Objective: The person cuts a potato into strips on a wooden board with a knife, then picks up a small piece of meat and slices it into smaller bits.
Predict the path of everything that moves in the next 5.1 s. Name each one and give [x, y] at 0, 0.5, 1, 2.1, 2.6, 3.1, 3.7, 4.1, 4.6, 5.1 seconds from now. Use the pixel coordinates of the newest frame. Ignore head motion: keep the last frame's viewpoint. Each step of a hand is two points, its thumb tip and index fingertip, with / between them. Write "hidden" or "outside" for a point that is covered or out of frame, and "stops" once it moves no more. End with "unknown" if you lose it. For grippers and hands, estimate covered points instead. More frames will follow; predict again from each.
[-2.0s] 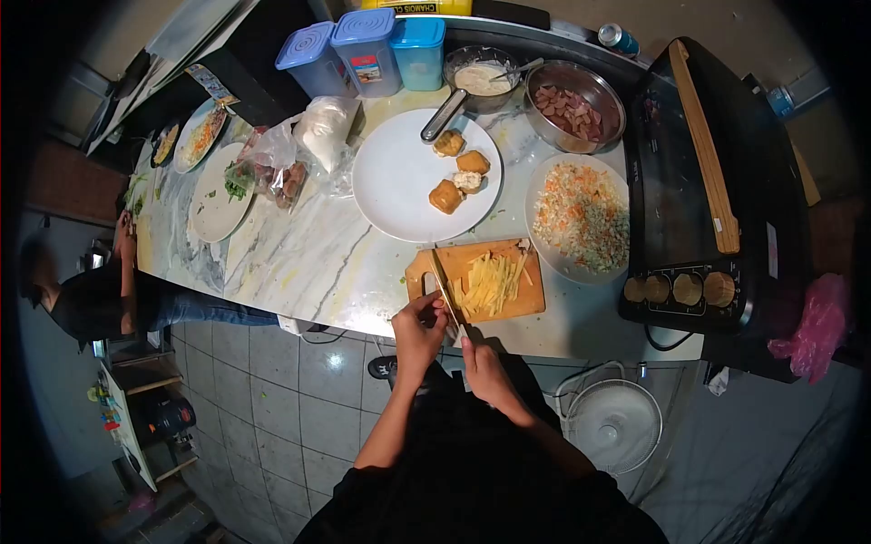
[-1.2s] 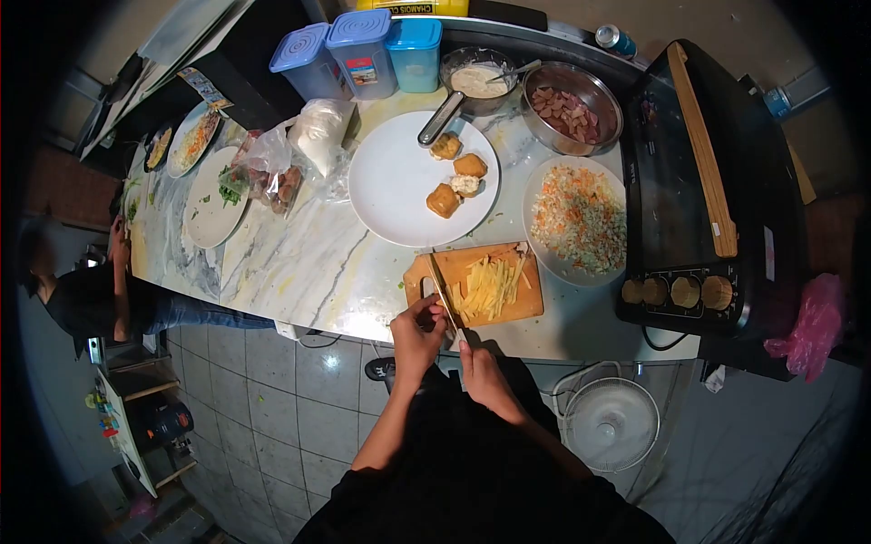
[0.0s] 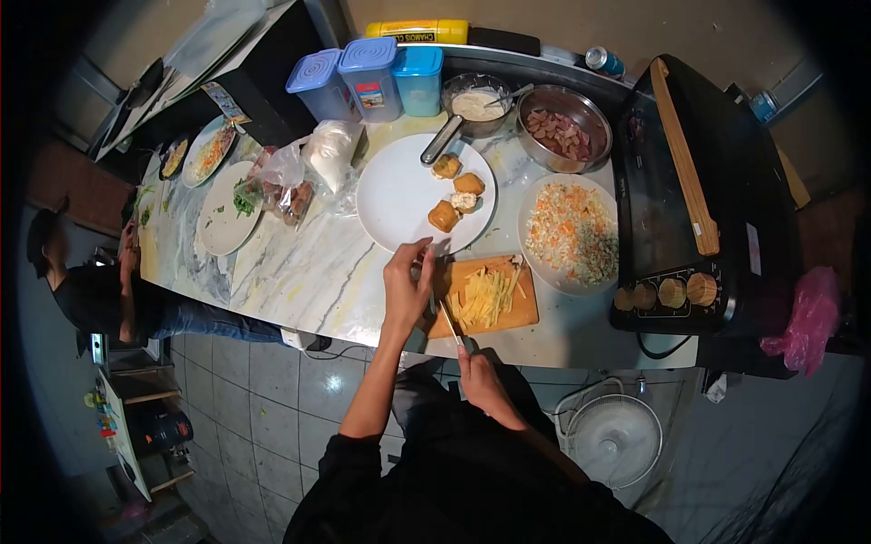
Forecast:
kitchen knife: [452, 322] [451, 322] [450, 320] [460, 313] [458, 319] [473, 319] [497, 314] [527, 312] [549, 316] [542, 314]
narrow potato slice: hidden hidden hidden [454, 319] [450, 323] [454, 311] [472, 295] [493, 284] [515, 275] hidden
left hand: [431, 252]/[430, 240] [442, 244]/[439, 229] [439, 245]/[439, 232] [447, 324]/[444, 308] [441, 321]/[440, 310] [448, 317]/[442, 306] [475, 296]/[477, 288] [498, 298]/[490, 281] [513, 293]/[509, 271] [493, 299]/[488, 282]
right hand: [461, 348]/[469, 369] [460, 349]/[467, 371] [460, 348]/[467, 370] [482, 337]/[490, 369] [480, 337]/[486, 370] [492, 328]/[497, 366] [514, 324]/[515, 362] [539, 328]/[533, 363] [558, 326]/[547, 358] [550, 324]/[537, 359]

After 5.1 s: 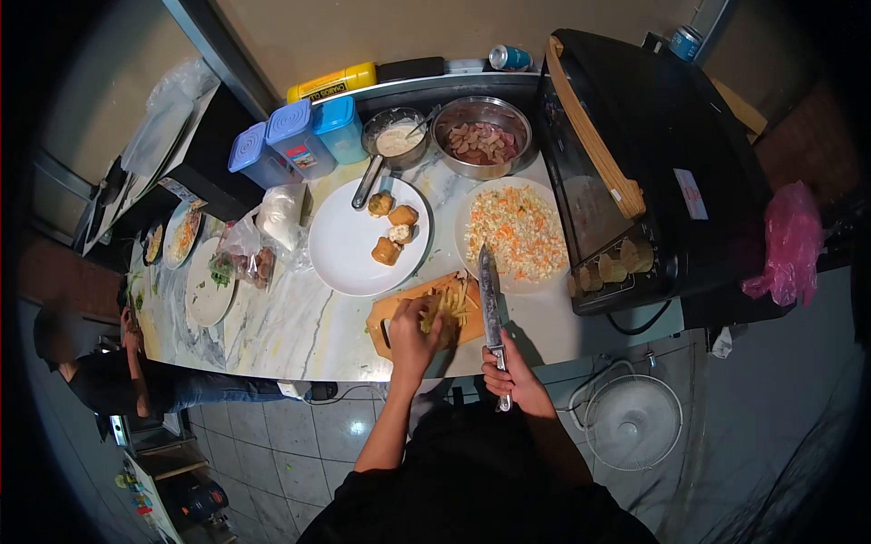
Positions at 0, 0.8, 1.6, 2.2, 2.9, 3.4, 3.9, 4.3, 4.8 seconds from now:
kitchen knife: [493, 320] [479, 325] [472, 321] [473, 319] [473, 316] [469, 316] [428, 333] [419, 341] [419, 344]
thick potato slice: hidden hidden hidden hidden [411, 308] [400, 302] [393, 339] [403, 341] [405, 343]
left hand: [438, 317]/[429, 302] [450, 340]/[437, 320] [414, 328]/[411, 315] [420, 319]/[413, 310] [405, 305]/[405, 298] [390, 301]/[389, 292] [388, 337]/[387, 324] [398, 341]/[392, 333] [398, 344]/[393, 338]
right hand: [503, 328]/[497, 363] [489, 334]/[487, 367] [483, 336]/[482, 365] [485, 335]/[483, 365] [483, 332]/[481, 363] [482, 333]/[479, 363] [450, 354]/[456, 380] [441, 364]/[454, 392] [438, 369]/[453, 391]

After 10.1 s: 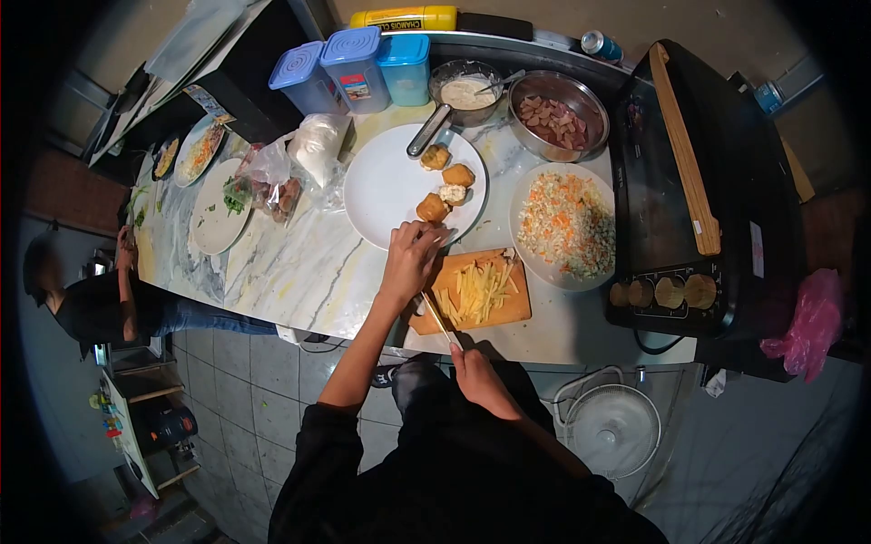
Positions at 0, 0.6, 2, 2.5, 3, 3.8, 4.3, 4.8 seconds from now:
left hand: [436, 246]/[446, 232] [432, 249]/[445, 233] [427, 313]/[419, 297] [423, 317]/[420, 301] [422, 318]/[420, 307] [422, 327]/[406, 305] [419, 334]/[418, 302] [415, 324]/[412, 312]
right hand: [453, 346]/[464, 368] [452, 345]/[465, 369] [454, 340]/[468, 374] [461, 335]/[467, 366] [453, 344]/[466, 359] [450, 343]/[462, 349] [454, 347]/[468, 349] [451, 352]/[469, 351]

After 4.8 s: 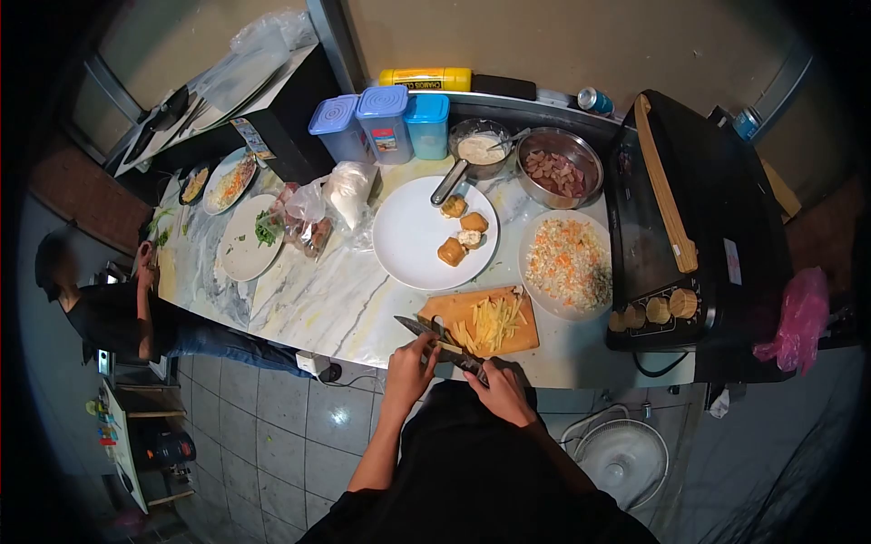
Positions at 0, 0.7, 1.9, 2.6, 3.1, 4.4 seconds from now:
kitchen knife: [446, 348] [478, 323] [494, 328] [464, 344] [466, 353] [454, 342]
thick potato slice: [448, 347] [427, 335] [444, 314] [450, 337] [456, 346] [449, 343]
left hand: [438, 348]/[436, 337] [412, 335]/[413, 333] [439, 299]/[435, 295] [444, 347]/[443, 334] stops
right hand: [469, 375]/[484, 375] [484, 360]/[492, 361] [497, 360]/[497, 376] [479, 374]/[488, 394] [480, 377]/[489, 398] [473, 366]/[484, 389]

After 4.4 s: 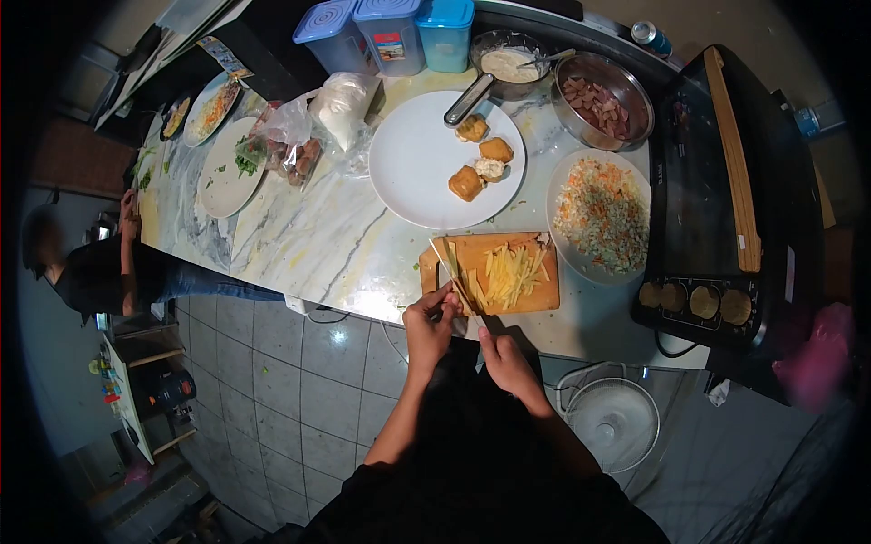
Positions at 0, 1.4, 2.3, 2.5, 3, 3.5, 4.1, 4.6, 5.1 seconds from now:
left hand: [454, 299]/[450, 286] [453, 300]/[450, 287] [454, 300]/[450, 287] [452, 299]/[449, 286] [430, 260]/[428, 257] [458, 222]/[460, 206] [449, 223]/[454, 205] stops

